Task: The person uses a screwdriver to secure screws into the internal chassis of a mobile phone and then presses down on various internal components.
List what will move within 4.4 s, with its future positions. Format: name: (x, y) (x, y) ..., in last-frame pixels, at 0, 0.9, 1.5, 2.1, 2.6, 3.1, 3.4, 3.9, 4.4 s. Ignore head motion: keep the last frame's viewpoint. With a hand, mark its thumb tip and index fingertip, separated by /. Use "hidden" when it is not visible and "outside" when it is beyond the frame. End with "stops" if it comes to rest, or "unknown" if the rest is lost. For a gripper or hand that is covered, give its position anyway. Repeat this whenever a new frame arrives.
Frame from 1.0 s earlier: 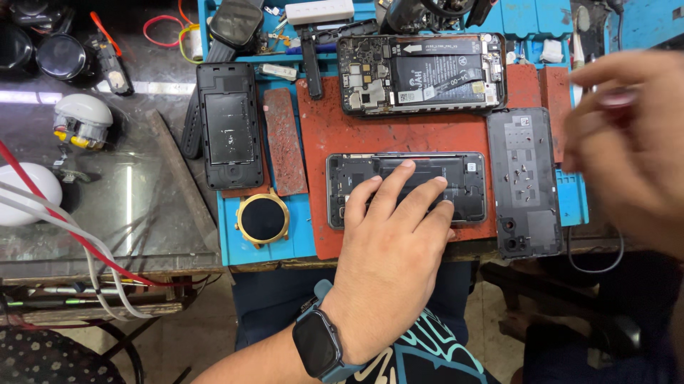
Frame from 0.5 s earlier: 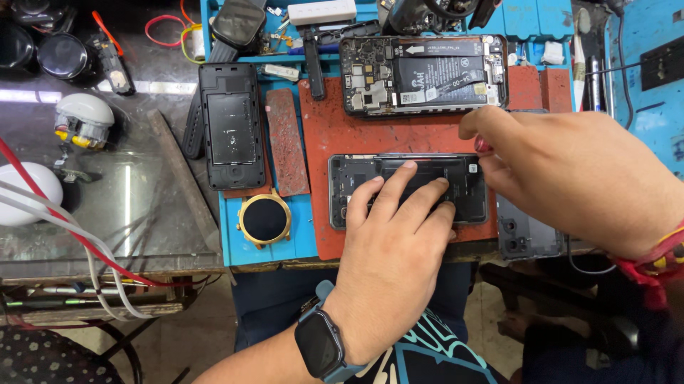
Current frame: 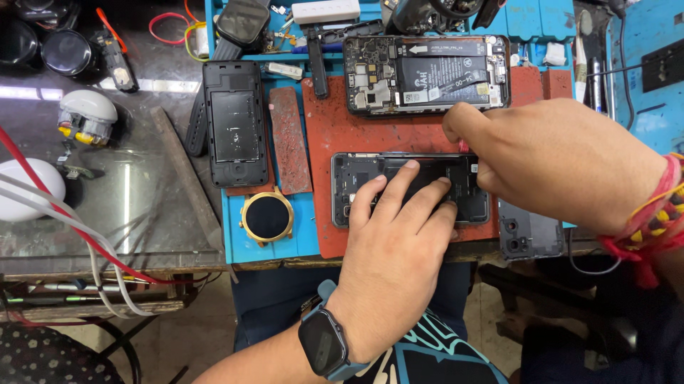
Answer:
red precision screwdriver: (465, 146) (489, 141) (489, 142) (478, 151) (521, 141) (553, 150) (562, 153) (637, 147) (600, 151)
left hand: (445, 238)/(450, 206) (449, 237)/(451, 205) (448, 239)/(450, 208) (448, 239)/(451, 208) (449, 240)/(452, 210) (449, 239)/(452, 210) (450, 242)/(453, 210) (448, 236)/(446, 194) (428, 236)/(429, 157)
right hand: (486, 166)/(480, 131) (488, 165)/(474, 117) (485, 157)/(484, 117) (486, 159)/(486, 132) (522, 159)/(524, 124) (541, 171)/(540, 130) (542, 172)/(542, 137) (631, 159)/(645, 114) (597, 166)/(606, 153)

